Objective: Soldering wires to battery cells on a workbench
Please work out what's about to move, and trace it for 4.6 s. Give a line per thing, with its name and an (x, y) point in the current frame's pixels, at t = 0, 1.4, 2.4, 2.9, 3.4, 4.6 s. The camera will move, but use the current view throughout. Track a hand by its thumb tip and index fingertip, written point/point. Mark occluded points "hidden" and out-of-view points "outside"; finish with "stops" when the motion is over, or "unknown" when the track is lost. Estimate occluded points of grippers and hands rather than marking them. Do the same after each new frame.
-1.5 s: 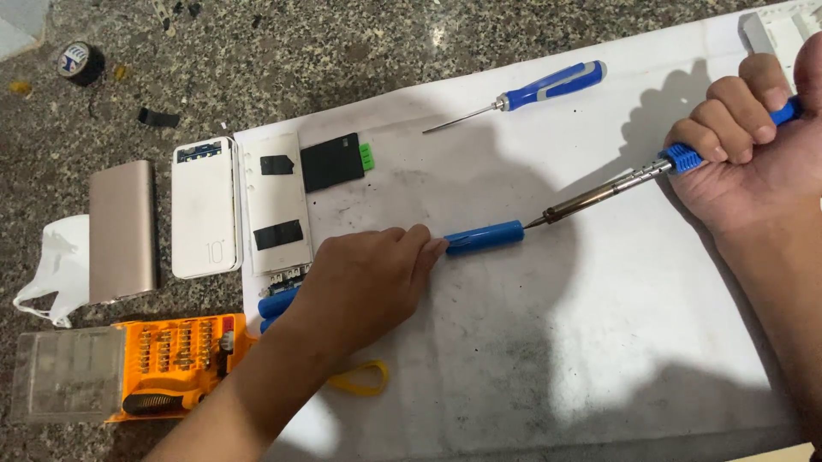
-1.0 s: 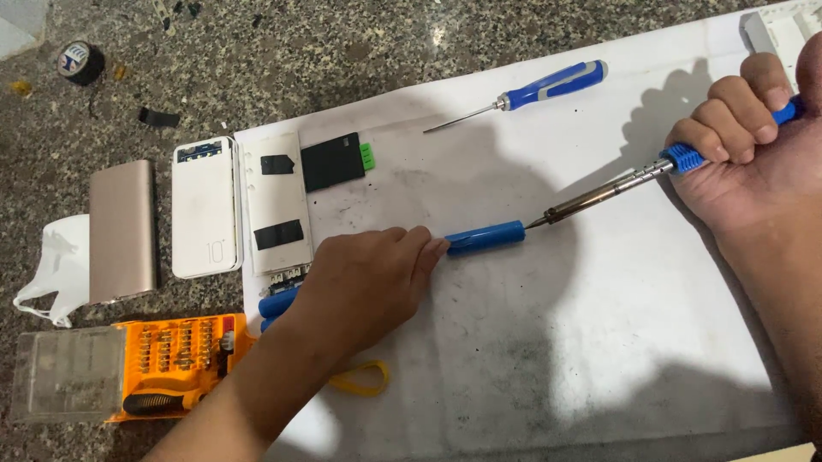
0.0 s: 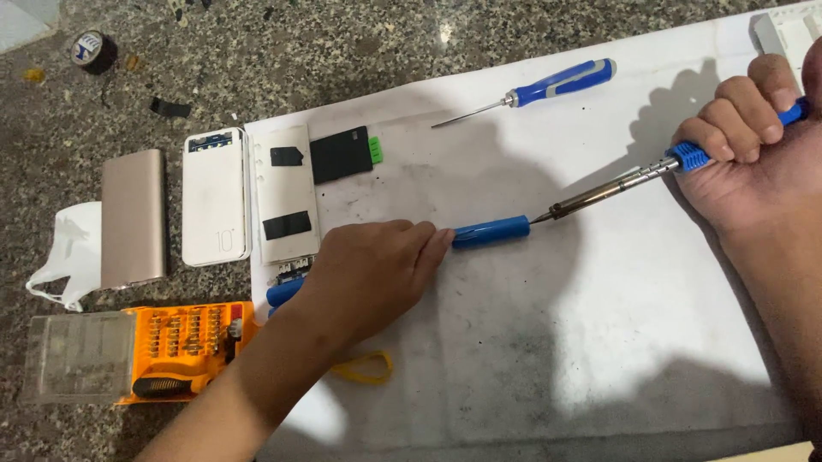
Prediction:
right hand: (812, 47)/(783, 113) (811, 46)/(782, 114) (813, 46)/(782, 113) (818, 39)/(784, 112) (821, 38)/(780, 113) outside/(782, 111)

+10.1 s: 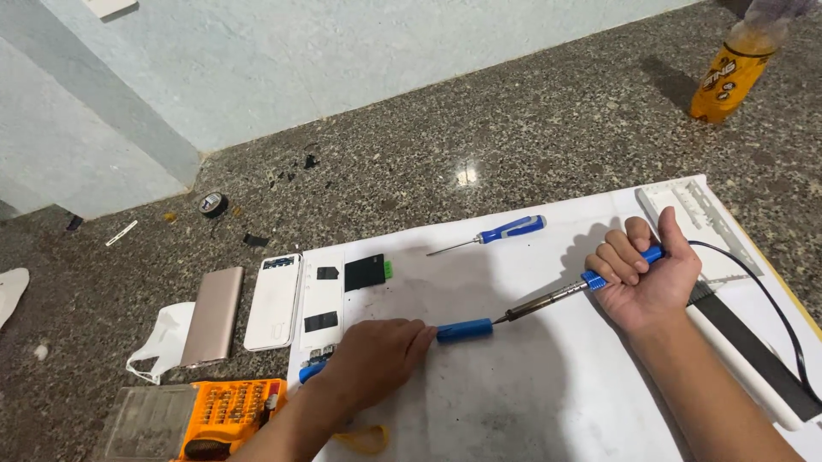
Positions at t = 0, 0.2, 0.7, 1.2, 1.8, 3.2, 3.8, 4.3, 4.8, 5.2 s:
right hand: (665, 207)/(646, 250) (665, 207)/(647, 251) (666, 206)/(648, 250) (664, 207)/(648, 252) (663, 210)/(649, 254) (662, 209)/(649, 252) (660, 212)/(649, 253) (656, 224)/(650, 253) (665, 211)/(652, 252) (656, 206)/(643, 247)

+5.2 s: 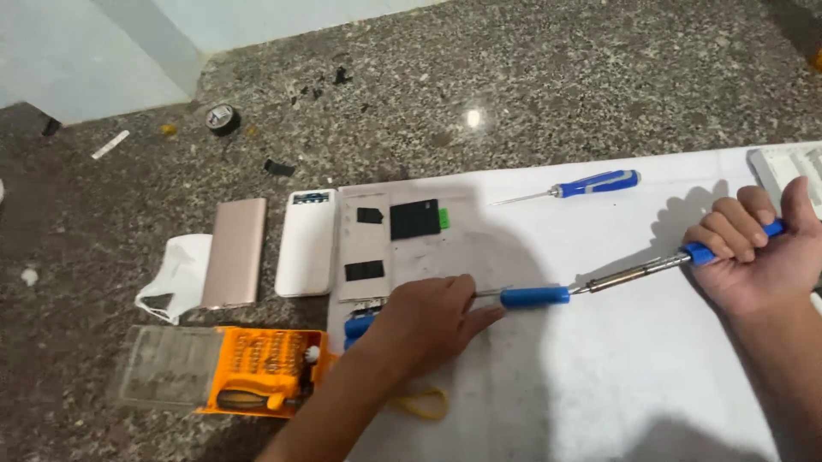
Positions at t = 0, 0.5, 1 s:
blue-handled soldering iron: (685, 257) (667, 260) (674, 265)
left hand: (498, 313)/(460, 308) (504, 329)/(468, 308) (504, 332)/(469, 310)
right hand: (797, 175)/(767, 223) (753, 157)/(733, 212) (751, 150)/(729, 198)

